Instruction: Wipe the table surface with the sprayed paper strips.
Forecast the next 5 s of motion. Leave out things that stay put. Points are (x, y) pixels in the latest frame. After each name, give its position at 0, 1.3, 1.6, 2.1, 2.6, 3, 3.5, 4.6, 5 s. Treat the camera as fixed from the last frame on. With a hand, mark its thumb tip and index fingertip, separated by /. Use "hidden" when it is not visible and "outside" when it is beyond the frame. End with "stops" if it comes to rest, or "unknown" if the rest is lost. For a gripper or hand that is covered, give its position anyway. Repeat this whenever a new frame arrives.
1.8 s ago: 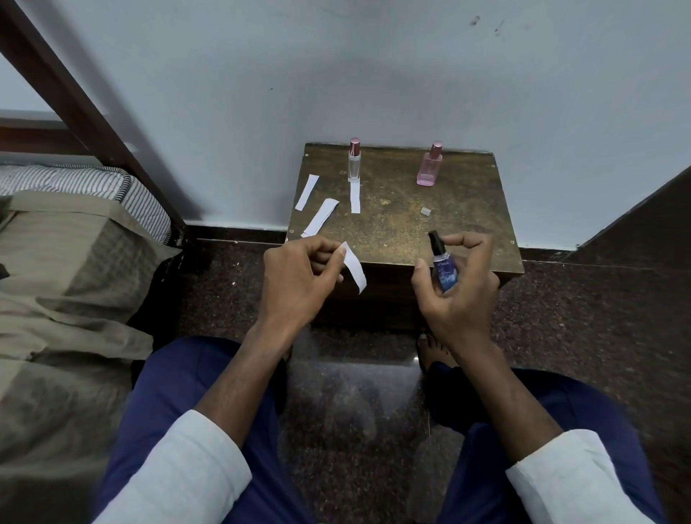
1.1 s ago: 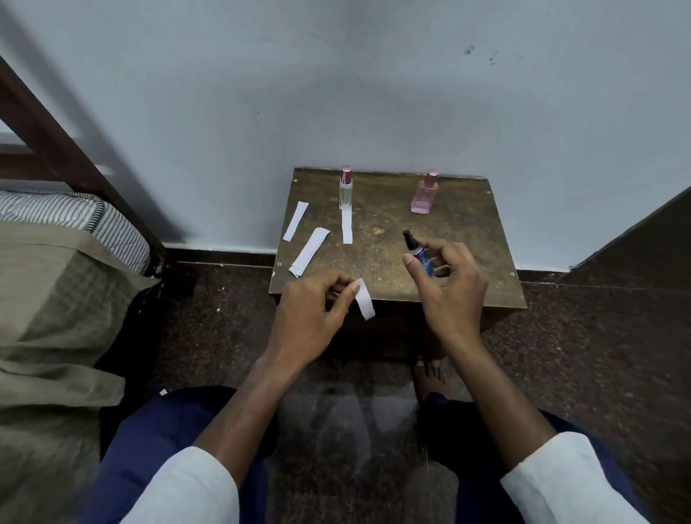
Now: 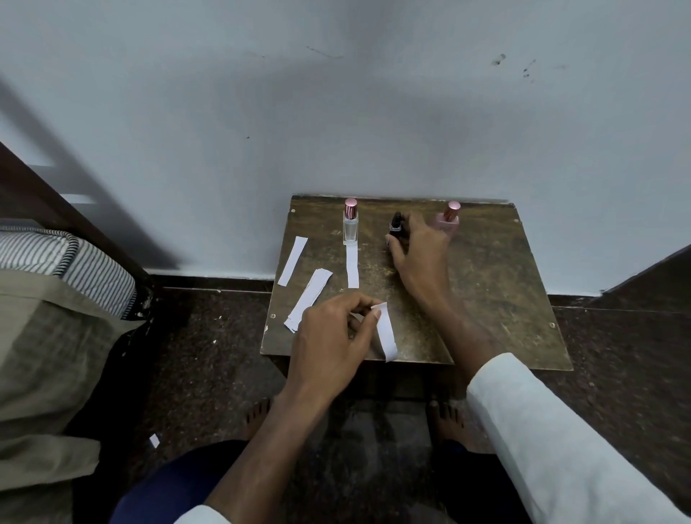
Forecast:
white paper strip: (385, 332) (423, 436) (623, 320) (533, 343) (416, 413) (425, 329) (545, 355) (434, 380) (430, 394)
left hand: (377, 306)/(378, 306) (382, 399)/(382, 345) (320, 372)/(308, 332) (332, 376)/(312, 333) (374, 341)/(372, 304) (383, 354)/(384, 306) (384, 359)/(390, 302) stops
right hand: (393, 236)/(404, 219) (421, 422)/(426, 430) (674, 355)/(631, 338) (481, 384)/(477, 376) (441, 387)/(444, 393) (465, 321)/(464, 319) (482, 366)/(494, 364) (453, 380)/(458, 378) (443, 393)/(450, 391)

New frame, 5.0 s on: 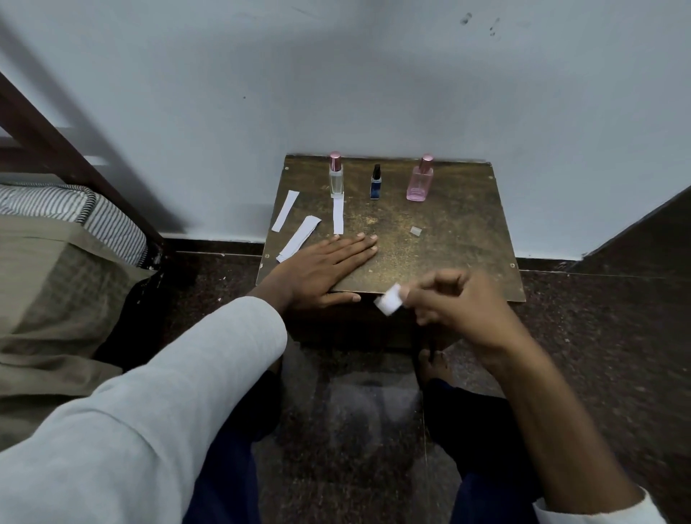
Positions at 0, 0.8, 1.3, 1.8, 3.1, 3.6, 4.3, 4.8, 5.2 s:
white paper strip: (390, 300) (362, 294) (404, 350) (388, 280) (389, 283) (368, 319) (362, 276) (349, 298) (276, 271)
left hand: (360, 294)/(372, 244) (358, 284)/(371, 246) (362, 293)/(372, 245) (361, 291)/(372, 245) (351, 306)/(374, 243) (380, 300)/(378, 290) (343, 241)/(342, 240) (343, 264)/(341, 260) (352, 248)/(361, 243)
right hand: (400, 299)/(406, 298) (389, 288)/(392, 287) (400, 327)/(401, 329) (385, 298)/(389, 298) (404, 275)/(405, 277) (382, 301)/(386, 305) (409, 265)/(372, 287) (424, 255)/(401, 275) (439, 262)/(425, 279)

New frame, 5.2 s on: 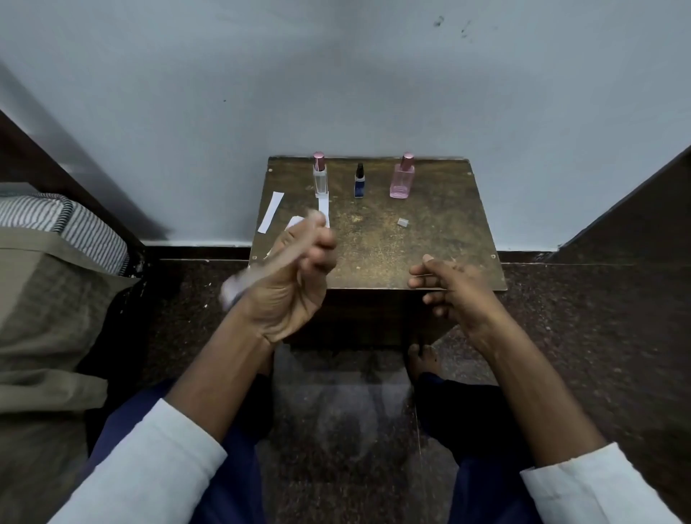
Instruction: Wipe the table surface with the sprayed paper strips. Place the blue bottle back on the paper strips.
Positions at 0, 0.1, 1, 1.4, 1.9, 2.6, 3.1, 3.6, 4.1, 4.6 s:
white paper strip: (267, 267) (352, 278) (364, 254) (360, 239) (357, 233) (357, 233) (357, 233) (357, 233) (357, 231) (361, 213)
small clear cap: (403, 223) (403, 223) (403, 223) (403, 221) hidden hidden hidden hidden (364, 169) (371, 162)
left hand: (340, 242)/(349, 237) (350, 279)/(347, 277) (357, 232)/(357, 231) (359, 213)/(359, 211) (359, 202)/(356, 197) (359, 181)/(363, 173) (354, 185)/(360, 173) (352, 192)/(355, 180) (358, 209)/(357, 202) (356, 191)/(352, 191)
right hand: (424, 255)/(411, 273) (422, 256)/(409, 273) (401, 241)/(401, 240) (403, 218)/(395, 209) (388, 195)/(381, 188) (362, 158)/(360, 149) (364, 172)/(364, 165) (365, 171)/(364, 168) (364, 177)/(366, 166) (370, 168)/(371, 158)

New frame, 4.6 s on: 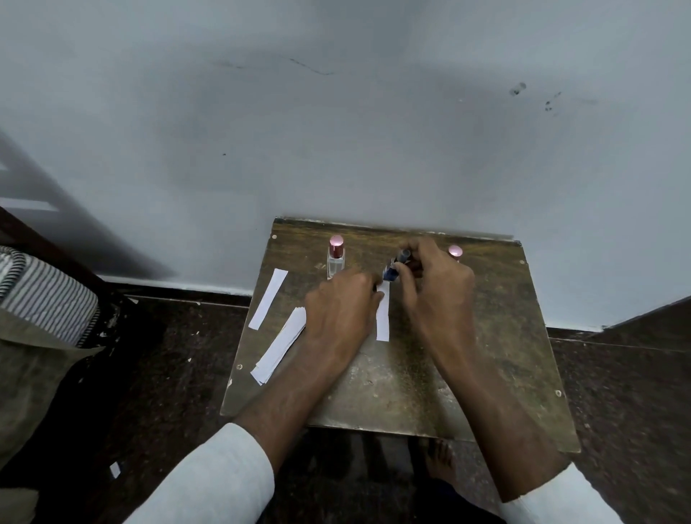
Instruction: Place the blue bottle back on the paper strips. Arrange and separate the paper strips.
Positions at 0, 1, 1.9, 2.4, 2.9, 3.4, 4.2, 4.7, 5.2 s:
white paper strip: (383, 311) (378, 310) (364, 342) stops
small clear cap: (404, 256) (390, 257) stops
stack of white paper strips: (280, 345) (280, 345) (280, 345) (280, 345) (291, 332) (286, 338) (286, 341) (301, 325) (299, 323)
left hand: (380, 283)/(373, 280) (380, 294)/(368, 286) (338, 308)/(335, 304) (287, 385)/(264, 354) (295, 349)/(273, 331) (285, 343)/(270, 336) (291, 346)/(278, 320) (306, 335)/(311, 333) (310, 332)/(310, 337)
right hand: (402, 263)/(404, 251) (390, 266)/(393, 255) (392, 295)/(395, 289) (338, 406)/(341, 412) (323, 362)/(322, 365) (312, 349)/(311, 353) (306, 324)/(306, 334) (324, 322)/(329, 316) (312, 362)/(312, 355)

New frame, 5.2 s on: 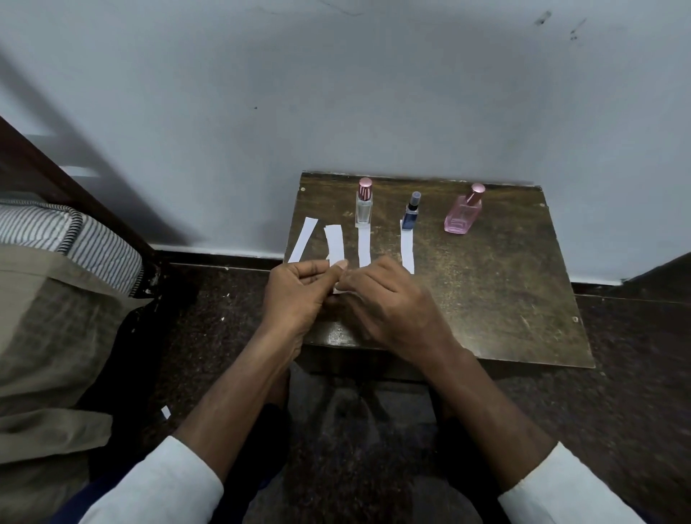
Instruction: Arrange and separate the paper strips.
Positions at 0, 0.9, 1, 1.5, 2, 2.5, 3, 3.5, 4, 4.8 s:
stack of white paper strips: (336, 255) (339, 264) (340, 264) (343, 274) (339, 287) (342, 286) (345, 286) (341, 289) (337, 292) (332, 267)
white paper strip: hidden hidden hidden (354, 263) (357, 256) (366, 267) (365, 264) (376, 299) (480, 225) (404, 283)
left hand: (346, 265)/(344, 271) (335, 251)/(350, 262) (336, 252)/(351, 262) (335, 258)/(356, 267) (347, 268)/(357, 270) (346, 283)/(357, 285) (361, 272)/(368, 270) (364, 271)/(367, 268) (348, 266)/(346, 260) (334, 260)/(327, 257)
right hand: (350, 286)/(350, 281) (354, 278)/(350, 270) (355, 279)/(352, 269) (364, 265)/(365, 259) (366, 260)/(371, 250) (384, 253)/(386, 244) (371, 269)/(373, 249) (378, 268)/(375, 257) (469, 214)/(466, 222) (402, 268)/(401, 257)

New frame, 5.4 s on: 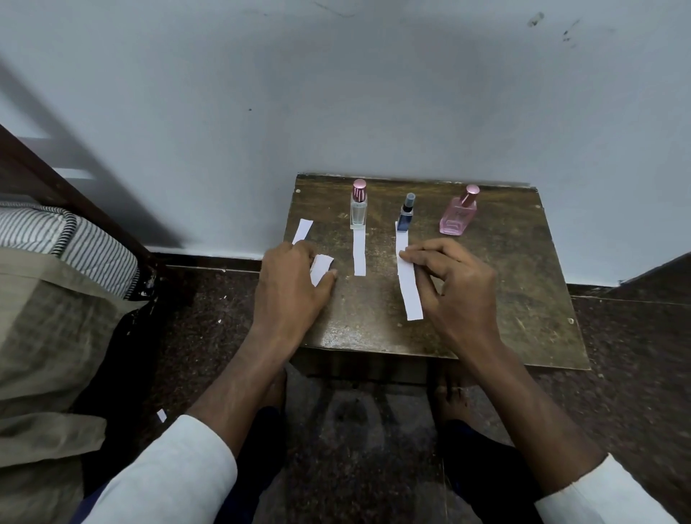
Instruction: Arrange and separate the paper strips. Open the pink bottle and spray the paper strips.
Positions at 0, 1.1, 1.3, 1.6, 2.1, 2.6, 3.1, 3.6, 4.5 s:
stack of white paper strips: (321, 269) (311, 288) stops
white paper strip: (409, 290) (456, 311) (458, 306) stops
pink perfume bottle: (458, 216) (458, 216) (458, 216) (458, 216) (458, 216) (455, 218) (428, 252) (427, 258) (440, 263)
metallic pink cap: (470, 194) (470, 194) (470, 194) (470, 194) (470, 194) (466, 198) (451, 225) (501, 222) (499, 255)
left hand: (333, 267)/(314, 259) (456, 305)/(454, 285) (455, 305)/(453, 287) (458, 304)/(455, 286) (452, 271)/(444, 228) (447, 252)/(435, 212) (443, 253)/(432, 230) (447, 264)/(433, 244) (461, 269)/(445, 244)
right hand: (421, 263)/(409, 253) (460, 293)/(453, 278) (458, 291)/(454, 273) (466, 287)/(463, 273) (476, 221)/(501, 173) (459, 218)/(466, 196) (440, 236)/(446, 223) (490, 229)/(497, 214) (499, 257)/(499, 240)

